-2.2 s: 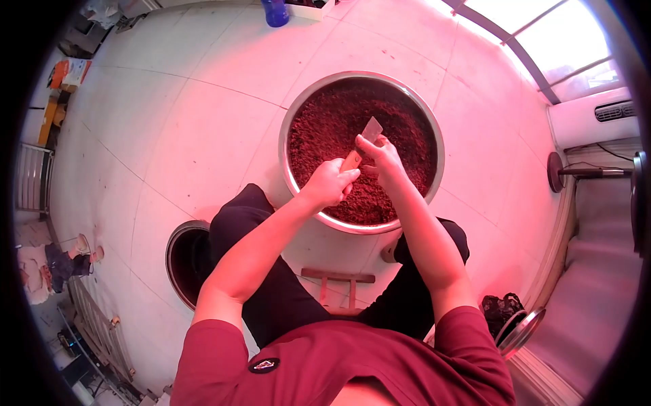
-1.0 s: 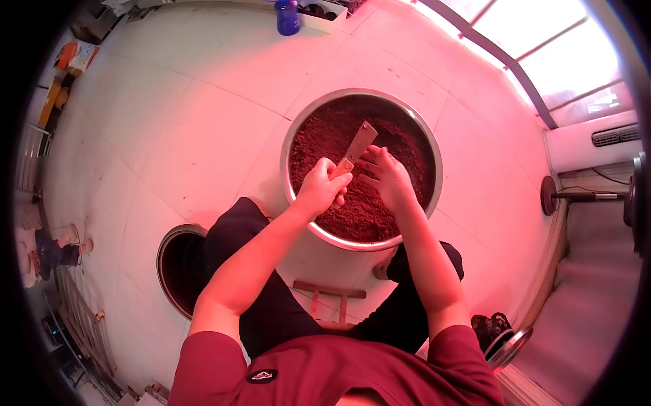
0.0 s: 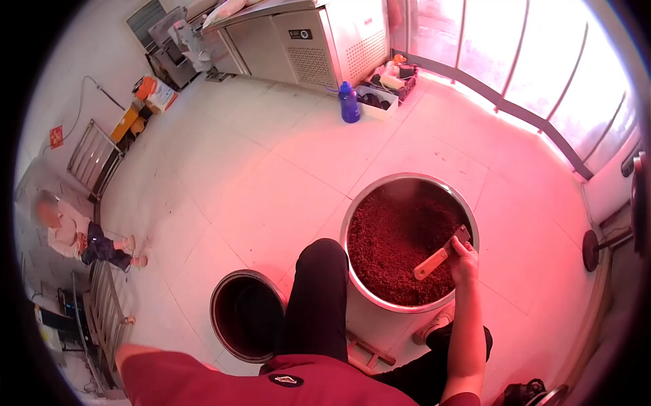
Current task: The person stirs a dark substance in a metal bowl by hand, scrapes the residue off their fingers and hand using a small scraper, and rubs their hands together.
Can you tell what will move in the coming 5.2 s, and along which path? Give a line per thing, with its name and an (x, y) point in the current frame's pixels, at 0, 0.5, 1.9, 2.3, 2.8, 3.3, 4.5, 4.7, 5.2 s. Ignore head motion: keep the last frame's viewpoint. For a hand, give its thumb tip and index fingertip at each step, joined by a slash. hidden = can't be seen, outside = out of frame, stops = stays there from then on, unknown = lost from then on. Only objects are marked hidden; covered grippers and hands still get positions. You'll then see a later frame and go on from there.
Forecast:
metal scraper with wooden handle: (444, 253) (437, 251) (428, 231) (417, 232) (422, 235) (425, 237) (424, 239) (430, 245) (422, 259)
left hand: (215, 381)/(210, 385) (281, 246)/(282, 248) (248, 344)/(245, 347) (250, 367)/(247, 371) outside (255, 299)/(251, 312) (419, 255)/(415, 261) (423, 263)/(417, 269) (414, 275)/(408, 280)
right hand: (456, 235)/(458, 233) (452, 236)/(454, 234) (437, 215)/(438, 213) (424, 217)/(425, 212) (429, 220)/(432, 216) (430, 223)/(431, 218) (421, 238)/(422, 238) (425, 236)/(428, 238) (443, 226)/(443, 233)

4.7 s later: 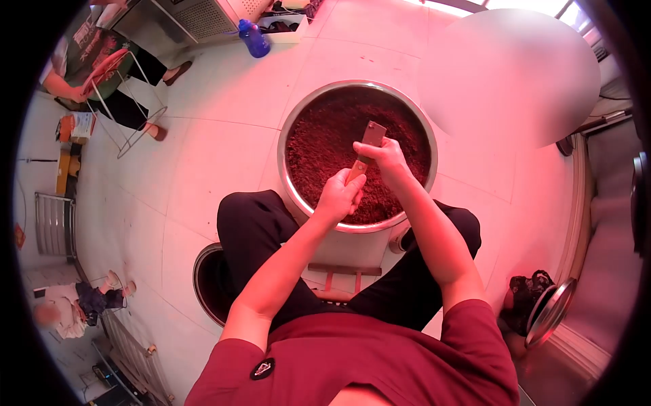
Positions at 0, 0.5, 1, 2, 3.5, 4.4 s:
metal scraper with wooden handle: (366, 153) (359, 173) (359, 177) (368, 192) (382, 198) (387, 190)
left hand: (364, 176)/(360, 185) (356, 194)/(352, 201) (364, 190)/(357, 196) (362, 216)/(352, 223) (369, 228)/(363, 205) (379, 220)/(370, 196)
right hand: (357, 144)/(363, 145) (379, 126)/(382, 135) (358, 138)/(366, 118) (362, 132)/(373, 112) (417, 118)/(374, 115) (414, 120)/(377, 120)

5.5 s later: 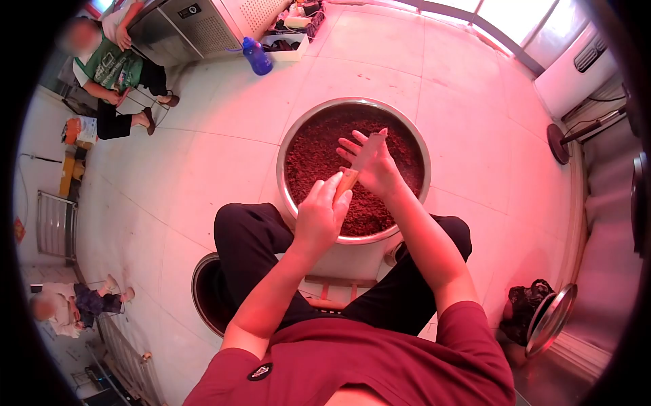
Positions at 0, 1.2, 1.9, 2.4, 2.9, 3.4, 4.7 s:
metal scraper with wooden handle: (357, 166) (355, 173) (334, 179) (318, 168) (338, 161) (349, 174) (330, 165)
left hand: (347, 194)/(341, 175) (332, 202)/(336, 185) (323, 208)/(319, 184) (314, 197)/(305, 173) (336, 195)/(325, 168) (343, 208)/(335, 182) (328, 198)/(316, 177)
right hand: (388, 132)/(351, 133) (391, 144)/(332, 136) (352, 149)/(377, 128) (357, 143)/(356, 141) (350, 150)/(352, 147) (375, 134)/(373, 134) (340, 162)/(341, 151)

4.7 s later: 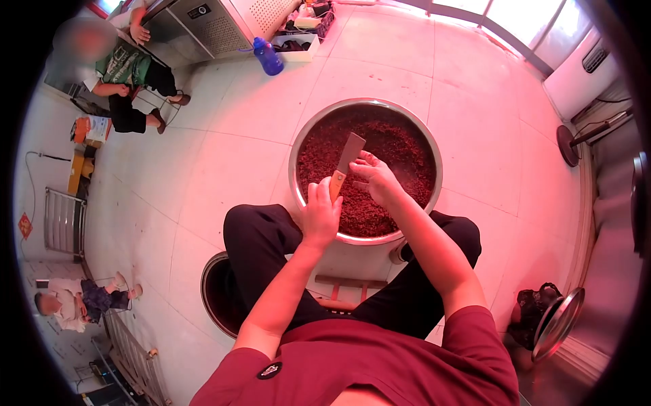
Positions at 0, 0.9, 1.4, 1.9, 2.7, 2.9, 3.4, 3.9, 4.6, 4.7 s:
metal scraper with wooden handle: (344, 166) (354, 182) (374, 190) (371, 179) (374, 190) (373, 190) (366, 183) (341, 178) (359, 185) (359, 185)
left hand: (341, 199)/(330, 178) (348, 214)/(338, 194) (361, 219)/(364, 208) (358, 207)/(361, 196) (356, 218)/(362, 205) (355, 217)/(361, 205) (349, 214)/(355, 203) (327, 198)/(334, 189) (347, 213)/(348, 207) (348, 211)/(349, 205)
right hand: (353, 163)/(354, 152) (382, 136)/(384, 141) (407, 132)/(351, 133) (402, 140)/(341, 142) unknown

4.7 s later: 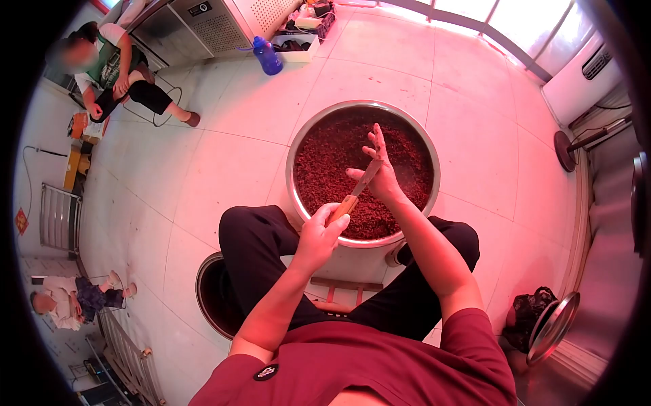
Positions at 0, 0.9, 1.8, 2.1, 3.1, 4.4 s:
metal scraper with wooden handle: (358, 190) (355, 188) (352, 174) (362, 191) (364, 179) (365, 176)
left hand: (347, 216)/(348, 210) (344, 213)/(346, 209) (341, 200)/(342, 196) (351, 218)/(352, 213) (358, 206)/(353, 199) (358, 201)/(356, 197)
right hand: (346, 173)/(378, 127) (403, 138)/(364, 130) (359, 173)/(381, 129) (358, 169)/(382, 128) (419, 138)/(384, 127) (428, 133)/(404, 120)

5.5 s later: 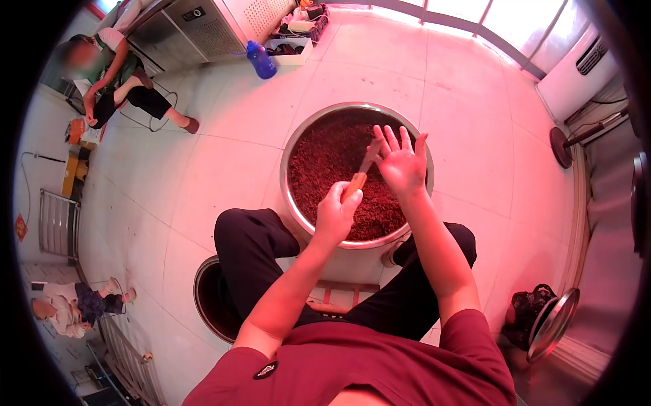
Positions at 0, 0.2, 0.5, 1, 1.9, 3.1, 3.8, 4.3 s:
metal scraper with wooden handle: (363, 168) (352, 155) (365, 179) (352, 158) (363, 170) (384, 170) (337, 180) (329, 175)
left hand: (357, 191)/(353, 188) (350, 178)/(346, 177) (359, 204)/(355, 200) (350, 179)/(345, 180) (357, 197)/(352, 191) (379, 197)/(369, 188) (333, 208)/(324, 199) (325, 198)/(315, 192)
right hand: (429, 134)/(402, 126) (433, 133)/(404, 123) (431, 131)/(411, 117) (406, 134)/(398, 116) (428, 132)/(396, 122) (435, 133)/(387, 118) (352, 172)/(350, 131) (351, 173)/(342, 146)

